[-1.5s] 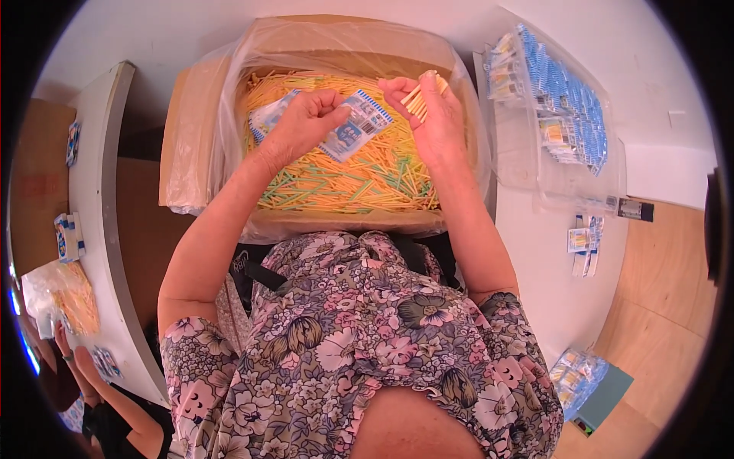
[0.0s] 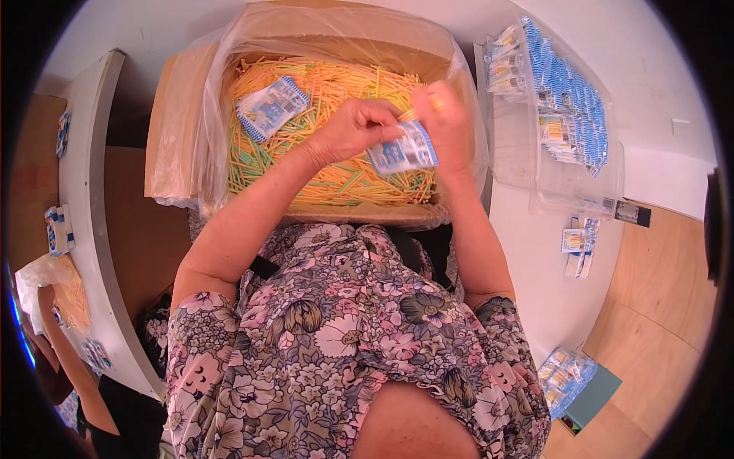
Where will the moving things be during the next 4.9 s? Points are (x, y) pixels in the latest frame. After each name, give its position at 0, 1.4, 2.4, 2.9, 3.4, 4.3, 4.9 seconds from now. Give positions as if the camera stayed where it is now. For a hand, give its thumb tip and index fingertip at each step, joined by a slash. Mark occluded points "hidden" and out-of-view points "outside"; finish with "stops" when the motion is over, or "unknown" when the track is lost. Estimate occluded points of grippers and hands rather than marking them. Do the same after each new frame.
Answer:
blue and white plastic packet: (403, 148) (390, 126) (406, 129) (397, 127) (566, 237) (566, 244) (566, 244)
blue and white plastic packet: (274, 107) (274, 107) (274, 107) (274, 107) (265, 99) (283, 81) (290, 54)
bundle of yellow sticks: (420, 110) (423, 148) (430, 110) (399, 133) hidden hidden hidden
left hand: (397, 136)/(400, 135) (391, 112)/(393, 118) (395, 136)/(401, 130) (388, 127)/(393, 124) (256, 101)/(258, 79) (268, 73)/(270, 65) (283, 60)/(286, 50)
right hand: (418, 92)/(424, 102) (410, 130)/(406, 128) (418, 82)/(427, 98) (409, 116)/(418, 115) (574, 248)/(575, 246) (376, 126)/(380, 110) (365, 98)/(364, 90)

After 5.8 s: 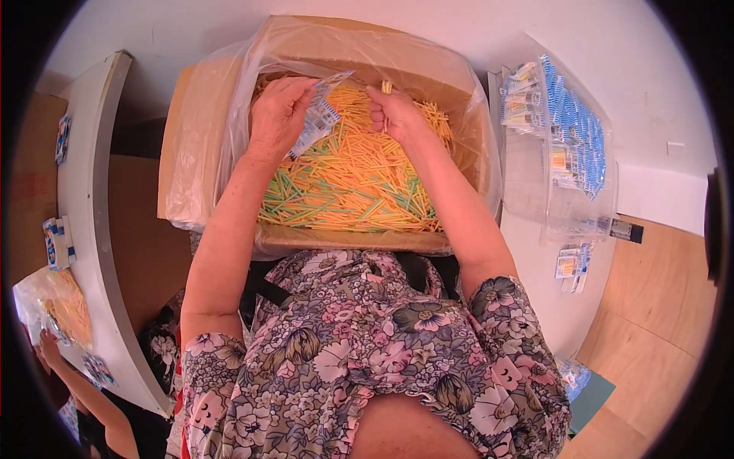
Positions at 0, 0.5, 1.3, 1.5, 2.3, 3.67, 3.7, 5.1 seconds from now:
blue and white plastic packet: (327, 87) (363, 154) (409, 195) (406, 194) (413, 162) (563, 258) (564, 256) (567, 262)
blue and white plastic packet: (313, 127) (313, 127) (313, 127) (313, 127) (313, 127) (307, 122) (304, 123) (329, 102)
bundle of yellow sticks: (387, 101) (405, 117) (417, 138) (413, 138) (456, 187) hidden hidden hidden
left hand: (310, 91)/(313, 83) (352, 143)/(352, 150) (402, 177)/(403, 176) (403, 179)/(406, 173) (396, 164)/(399, 159) (272, 125)/(278, 99) (269, 125)/(274, 98) (313, 102)/(308, 98)
right hand: (367, 91)/(369, 98) (405, 88)/(399, 103) (400, 139)/(409, 132) (397, 140)/(413, 140) (445, 164)/(448, 173) (552, 253)/(561, 250) (560, 254)/(568, 252) (405, 125)/(405, 120)

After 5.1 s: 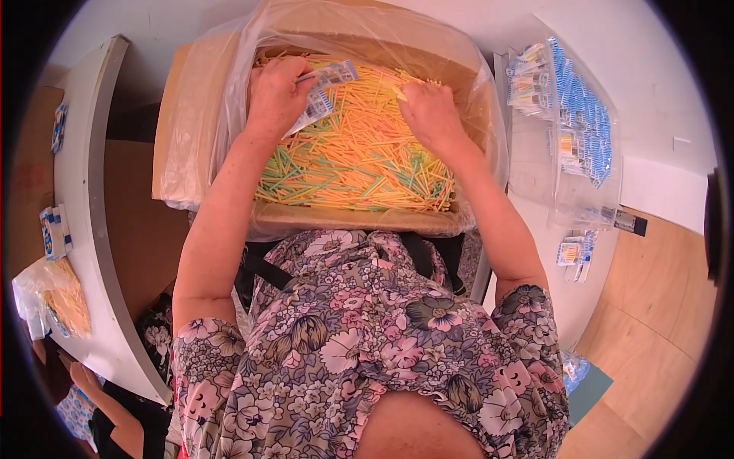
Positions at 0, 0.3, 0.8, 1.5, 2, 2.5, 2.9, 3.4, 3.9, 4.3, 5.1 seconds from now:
blue and white plastic packet: (328, 77) (337, 71) (389, 115) (420, 177) (442, 181) (428, 145) (427, 149) (431, 164) (434, 158) (435, 151) (556, 239)
blue and white plastic packet: (310, 111) (310, 111) (310, 111) (310, 111) (310, 111) (310, 111) (310, 111) (310, 111) (310, 111) (310, 111) (282, 109)
bundle of yellow sticks: (400, 92) (401, 89) (448, 98) (456, 119) (445, 128) (477, 139) (428, 200) (467, 152) (437, 149) (435, 135) hidden
left hand: (313, 80)/(308, 76) (319, 74)/(318, 76) (367, 108)/(371, 112) (400, 164)/(402, 158) (424, 166)/(426, 164) (409, 140)/(413, 136) (406, 142)/(406, 144) (408, 153)/(412, 150) (412, 144)/(418, 141) (403, 142)/(408, 141) (271, 106)/(267, 83)
right hand: (408, 106)/(409, 101) (385, 78)/(387, 84) (452, 73)/(438, 81) (471, 98)/(443, 92) (423, 121)/(420, 126) (477, 107)/(480, 126) (417, 184)/(435, 186) (455, 119)/(461, 138) (441, 125)/(454, 117) (422, 156)/(446, 127) (560, 236)/(573, 240)

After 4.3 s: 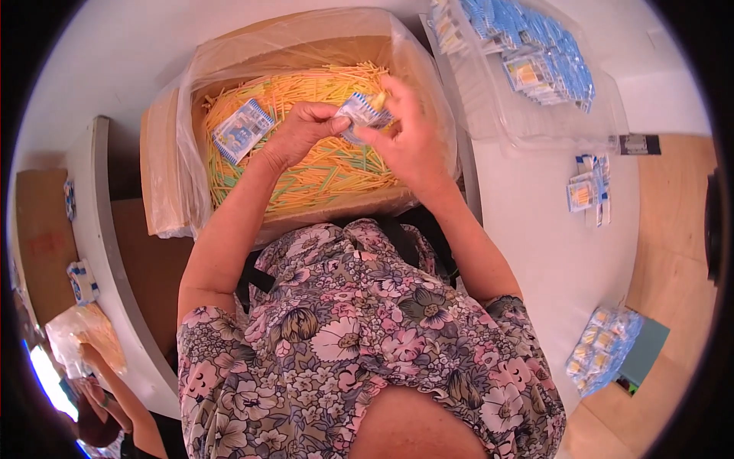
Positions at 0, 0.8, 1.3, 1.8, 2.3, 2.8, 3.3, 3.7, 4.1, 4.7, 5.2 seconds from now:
blue and white plastic packet: (360, 117) (567, 186) (560, 185) stops
blue and white plastic packet: (242, 130) (243, 132) (244, 127) (268, 114) (257, 105) (257, 102) (258, 108) (269, 104) (293, 117) (303, 116) (299, 118)
bundle of yellow sticks: hidden hidden hidden hidden (336, 103) (336, 125) (346, 152) (346, 71) (355, 67) (331, 82) (314, 88)
left hand: (348, 124)/(356, 122) (237, 133)/(228, 114) (236, 112)/(233, 108) (272, 96)/(269, 90) (245, 87)/(253, 88) (245, 81)/(253, 79) (250, 83)/(262, 79) (270, 89)/(280, 80) (299, 107)/(306, 106) (309, 119)/(313, 118) (309, 119)/(314, 119)
right hand: (361, 129)/(378, 93) (572, 182)/(587, 183) (358, 160)/(355, 150) (364, 183)/(359, 176) (324, 95)/(327, 104) (331, 127)/(340, 120) (352, 156)/(358, 149) (328, 71)/(329, 80) (346, 47)/(338, 58) (327, 58)/(316, 71) (302, 69)/(295, 81)

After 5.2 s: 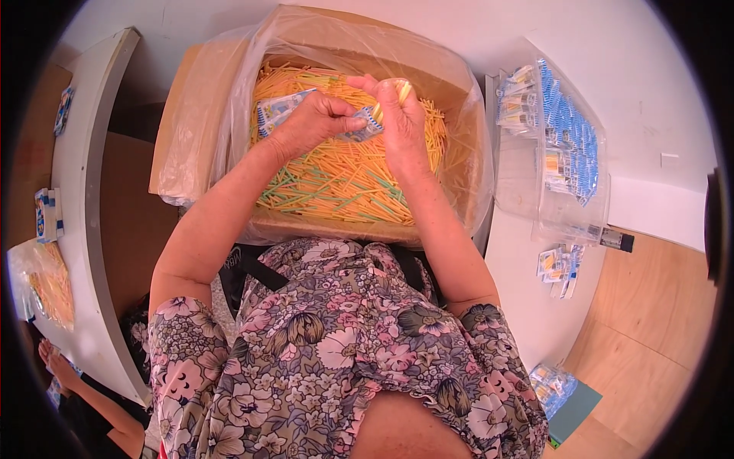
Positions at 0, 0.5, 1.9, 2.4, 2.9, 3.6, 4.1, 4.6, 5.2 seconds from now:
blue and white plastic packet: (365, 123) (363, 115) (362, 113) (364, 128) (357, 117) (369, 153) (364, 126) (367, 125) (363, 135)
bundle of yellow sticks: (391, 102) (365, 121) hidden hidden hidden hidden hidden hidden hidden
small bunch of yellow sticks: hidden hidden (407, 140) (402, 118) (418, 119) (380, 123) (419, 122) (401, 125) hidden
left hand: (360, 126)/(362, 128) (358, 107)/(367, 110) (349, 115)/(357, 114) (347, 127)/(354, 123) (348, 118)/(356, 117) (361, 146)/(362, 147) (351, 122)/(355, 116) (350, 124)/(356, 120) (349, 126)/(355, 128)
right hand: (393, 80)/(372, 86) (391, 90)/(374, 81) (398, 147)/(401, 143) (411, 116)/(411, 111) (426, 118)/(428, 109) (372, 131)/(375, 129) (427, 117)/(428, 117) (405, 119)/(410, 118) (380, 121)/(384, 114)

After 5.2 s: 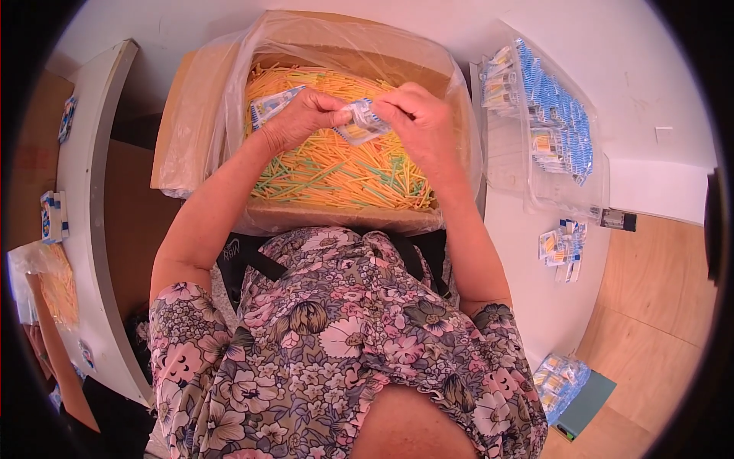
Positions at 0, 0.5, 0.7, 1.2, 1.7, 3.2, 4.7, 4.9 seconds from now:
blue and white plastic packet: (364, 122) (418, 166) (521, 226) (544, 232) stops
blue and white plastic packet: (274, 107) (274, 107) (271, 117) (268, 113) (281, 97) (322, 83) (328, 76) (324, 75)
small bunch of yellow and green sticks: hidden hidden hidden hidden hidden (412, 134) (356, 162) (340, 176)
left hand: (349, 115)/(355, 117) (334, 135)/(338, 126) (265, 114)/(271, 96) (255, 109)/(256, 86) (274, 82)/(272, 75) (313, 70)/(323, 74) (317, 67)/(326, 71) (317, 66)/(325, 71)
right hand: (380, 108)/(384, 100) (428, 177)/(431, 167) (532, 234)/(540, 228) (555, 229)/(566, 227) (382, 161)/(385, 151) (398, 137)/(400, 150) (357, 164)/(352, 153) (344, 176)/(343, 167)

